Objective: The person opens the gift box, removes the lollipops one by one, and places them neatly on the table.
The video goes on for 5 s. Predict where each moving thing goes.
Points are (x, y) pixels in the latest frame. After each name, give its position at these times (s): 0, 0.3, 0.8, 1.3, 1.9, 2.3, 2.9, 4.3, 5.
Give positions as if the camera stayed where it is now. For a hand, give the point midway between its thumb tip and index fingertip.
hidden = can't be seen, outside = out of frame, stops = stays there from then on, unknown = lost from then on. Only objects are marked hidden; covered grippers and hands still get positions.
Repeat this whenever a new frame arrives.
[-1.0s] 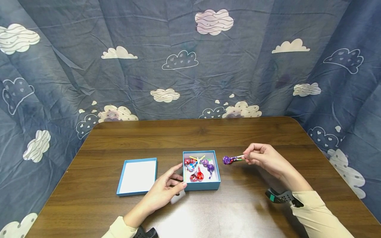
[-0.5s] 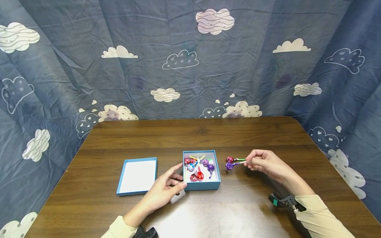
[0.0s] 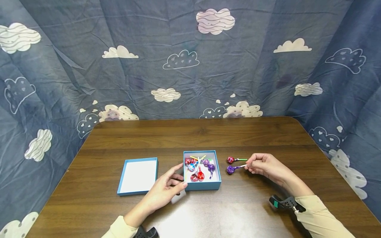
right hand: (253, 165) (254, 166) (253, 166) (252, 167) (253, 166) (253, 166) (256, 163) (230, 153) (215, 155)

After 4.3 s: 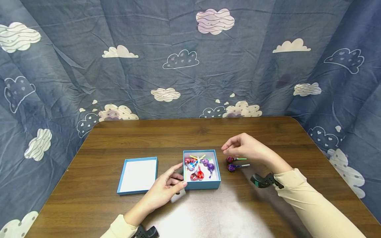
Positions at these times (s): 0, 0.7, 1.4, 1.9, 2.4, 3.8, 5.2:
dark red lollipop with green stick: (195, 175) (195, 175) (195, 175) (195, 175) (194, 175) (193, 167) (215, 166)
right hand: (229, 152) (215, 154) (207, 158) (206, 162) (206, 163) (209, 158) (235, 159)

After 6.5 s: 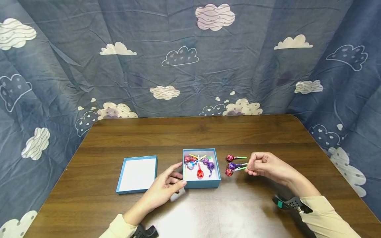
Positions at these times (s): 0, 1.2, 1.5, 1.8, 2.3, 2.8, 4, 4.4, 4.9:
right hand: (254, 166) (257, 173) (256, 173) (256, 173) (257, 172) (253, 164) (218, 154) (211, 154) (208, 157)

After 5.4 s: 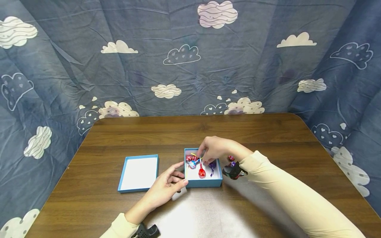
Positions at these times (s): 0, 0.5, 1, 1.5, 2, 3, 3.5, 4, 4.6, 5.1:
bright red lollipop with white stick: (202, 171) (195, 170) (196, 169) (196, 170) (196, 170) (195, 170) (195, 169) (197, 161) (207, 156) (220, 156)
right hand: (207, 160) (207, 161) (209, 162) (210, 162) (210, 160) (211, 161) (211, 162) (213, 158) (224, 154) (238, 156)

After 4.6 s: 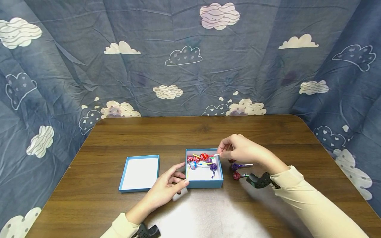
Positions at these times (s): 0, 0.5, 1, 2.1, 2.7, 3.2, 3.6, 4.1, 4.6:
bright red lollipop with white stick: (208, 157) (222, 157) (237, 162) (243, 182) stops
right hand: (226, 155) (239, 158) (255, 163) (260, 181) stops

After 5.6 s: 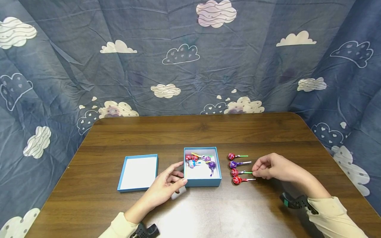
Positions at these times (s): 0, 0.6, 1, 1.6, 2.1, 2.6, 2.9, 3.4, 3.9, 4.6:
right hand: (258, 173) (241, 160) (227, 156) (213, 156) (209, 161) (209, 164) (210, 164) (207, 166) (207, 165) (207, 161)

